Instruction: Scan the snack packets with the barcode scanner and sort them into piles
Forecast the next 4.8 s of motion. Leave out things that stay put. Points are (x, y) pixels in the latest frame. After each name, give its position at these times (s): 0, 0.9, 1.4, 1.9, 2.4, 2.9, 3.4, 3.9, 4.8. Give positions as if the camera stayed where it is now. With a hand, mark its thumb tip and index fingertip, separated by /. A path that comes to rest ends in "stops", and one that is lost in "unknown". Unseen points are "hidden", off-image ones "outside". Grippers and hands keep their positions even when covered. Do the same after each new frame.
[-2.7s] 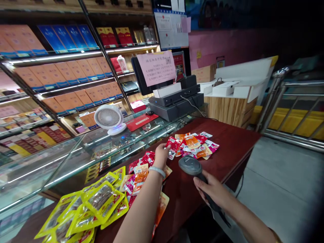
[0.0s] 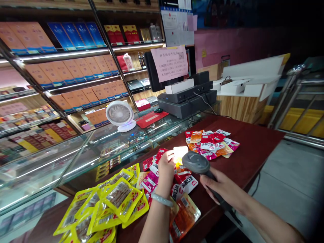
gray handheld barcode scanner: (205, 173) (216, 176) (215, 180) (215, 182) (211, 188) (214, 187) (211, 186) (212, 178) (216, 174)
large orange snack packet: (180, 156) (217, 158) stops
red and white snack packet: (186, 181) (186, 181) (190, 178) (190, 174) (181, 158) (193, 155) stops
red and white snack packet: hidden (165, 154) (165, 154) (165, 154) (165, 154) (165, 154) (167, 157) (178, 157) (179, 155)
left hand: (177, 158)/(176, 152) (182, 173)/(176, 163) (182, 167)/(178, 159) (183, 168)/(181, 166) (174, 157)/(175, 153) (175, 161)/(173, 151) (165, 166)/(157, 162) (174, 163)/(169, 156) (182, 163)/(173, 153)
right hand: (200, 175)/(201, 179) (211, 177)/(216, 185) (211, 181)/(215, 187) (211, 184)/(212, 187) (207, 192)/(204, 189) (210, 191)/(208, 189) (207, 191)/(209, 192) (207, 180)/(208, 182) (211, 177)/(215, 183)

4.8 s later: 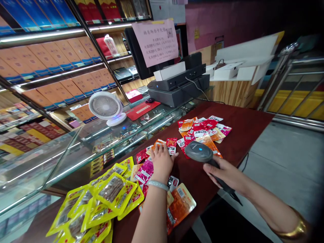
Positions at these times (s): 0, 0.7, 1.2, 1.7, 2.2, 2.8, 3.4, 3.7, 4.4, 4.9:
gray handheld barcode scanner: (208, 161) (207, 160) (207, 161) (208, 162) (211, 163) (212, 160) (208, 163) (205, 167) (190, 157) (185, 161)
red and white snack packet: (172, 145) (173, 144) (172, 144) (171, 146) (168, 144) (175, 146) (194, 143) stops
left hand: (175, 153)/(166, 144) (179, 154)/(176, 143) (185, 157)/(182, 144) (178, 155)/(180, 145) (160, 145)/(160, 139) (170, 145)/(167, 139) (160, 153)/(154, 145) (161, 162)/(154, 154) (154, 153)/(154, 147) (153, 149)/(150, 143)
right hand: (203, 165)/(208, 169) (202, 163)/(206, 167) (201, 164)/(206, 168) (203, 165)/(208, 170) (205, 166)/(210, 171) (206, 163)/(210, 168) (204, 168)/(209, 173) (200, 172)/(203, 174) (186, 162)/(190, 164) (180, 164)/(183, 165)

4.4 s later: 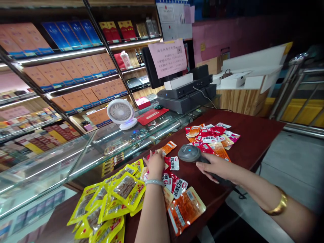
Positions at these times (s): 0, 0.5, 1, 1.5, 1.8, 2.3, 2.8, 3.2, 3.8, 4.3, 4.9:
gray handheld barcode scanner: (199, 159) (194, 163) (198, 169) (199, 174) (199, 171) (211, 173) (225, 172) (226, 181) (216, 195) (225, 183) (226, 188)
small orange snack packet: (168, 148) (170, 148) (174, 152) (176, 148) (177, 143) (179, 143) (204, 140) (209, 146) stops
magenta snack packet: (151, 174) (151, 174) (151, 174) (151, 174) (151, 174) (151, 174) (151, 174) (151, 174) (157, 161) (177, 159) (190, 141)
left hand: (163, 156)/(163, 150) (162, 152)/(160, 147) (167, 153)/(168, 156) (169, 150)/(168, 149) (169, 148)/(169, 147) (171, 146)/(169, 147) (193, 140)/(192, 143) (164, 171)/(158, 168) (155, 174)/(149, 166) (179, 167)/(173, 160) (174, 171)/(171, 164)
right hand: (195, 163)/(199, 166) (190, 164)/(192, 167) (194, 168)/(195, 170) (198, 170)/(194, 171) (196, 170)/(194, 173) (210, 172)/(208, 177) (223, 169)/(219, 175) (224, 180)/(219, 185) (214, 195)/(215, 202) (225, 180)/(215, 183) (225, 186)/(223, 192)

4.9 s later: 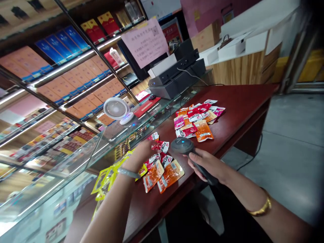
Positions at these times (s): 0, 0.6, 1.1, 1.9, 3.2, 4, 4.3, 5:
gray handheld barcode scanner: (191, 155) (182, 169) (187, 159) (196, 158) (197, 152) (181, 146) (173, 152) (168, 139)
orange and cream snack packet: (153, 175) (153, 164) (166, 144) (181, 119) (181, 119) hidden hidden hidden
large orange snack packet: (170, 175) (170, 175) (170, 175) (170, 175) (167, 151) (182, 117) stops
red and white snack packet: (153, 137) (153, 137) (153, 137) (153, 137) (153, 137) (153, 137) (150, 139) (151, 128)
left hand: (159, 150)/(158, 145) (153, 173)/(146, 167) unknown
right hand: (189, 153)/(191, 159) (179, 170)/(183, 175) (184, 159)/(188, 165) (192, 157)/(197, 163) (194, 154)/(199, 160) (177, 146)/(183, 152) (168, 150)/(175, 155) (164, 137)/(169, 142)

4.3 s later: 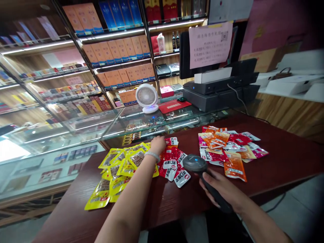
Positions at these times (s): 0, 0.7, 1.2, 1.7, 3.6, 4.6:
gray handheld barcode scanner: (203, 175) (204, 160) (224, 162) (216, 169) (234, 165) (216, 172)
red and white snack packet: (171, 142) (180, 134) (207, 134) (213, 130) hidden hidden
small orange snack packet: hidden hidden (174, 145) (175, 144) (208, 137) (208, 137)
red and white snack packet: hidden (185, 159) (185, 159) (185, 159) (185, 159) (194, 142)
left hand: (167, 143)/(165, 140) (176, 133)/(175, 131) (203, 136)/(203, 134) (178, 143)/(171, 141) unknown
right hand: (202, 172)/(201, 178) (203, 157)/(201, 162) (224, 156)/(219, 162) (215, 166)/(213, 170) (233, 160)/(230, 167) (215, 169)/(214, 175)

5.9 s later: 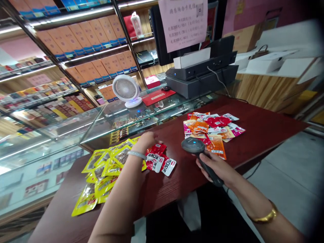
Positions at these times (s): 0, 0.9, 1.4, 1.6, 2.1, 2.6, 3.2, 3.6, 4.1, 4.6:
gray handheld barcode scanner: (201, 156) (199, 155) (214, 152) (217, 151) (216, 150) (192, 159) (193, 155) (208, 152) (212, 156) (199, 167)
red and white snack packet: (158, 149) (174, 144) (183, 124) (188, 119) (212, 126) (212, 126) (212, 126) hidden hidden hidden
small orange snack packet: hidden (151, 145) (151, 145) (151, 145) (151, 145) (151, 145) (176, 143) (195, 123) (208, 122) (208, 122)
left hand: (161, 142)/(158, 139) (170, 146)/(170, 139) (182, 123)/(179, 121) (187, 119)/(184, 117) (179, 128)/(179, 124) (154, 148)/(147, 142) (173, 133)/(174, 138) (185, 119)/(187, 120) (183, 130)/(183, 125) (158, 167)/(153, 156)
right hand: (199, 154)/(198, 158) (196, 153)/(196, 158) (211, 149)/(208, 154) (215, 147)/(211, 152) (215, 147)/(213, 152) (190, 157)/(191, 162) (191, 151)/(192, 158) (207, 149)/(205, 154) (210, 154)/(210, 160) (196, 168)/(199, 174)

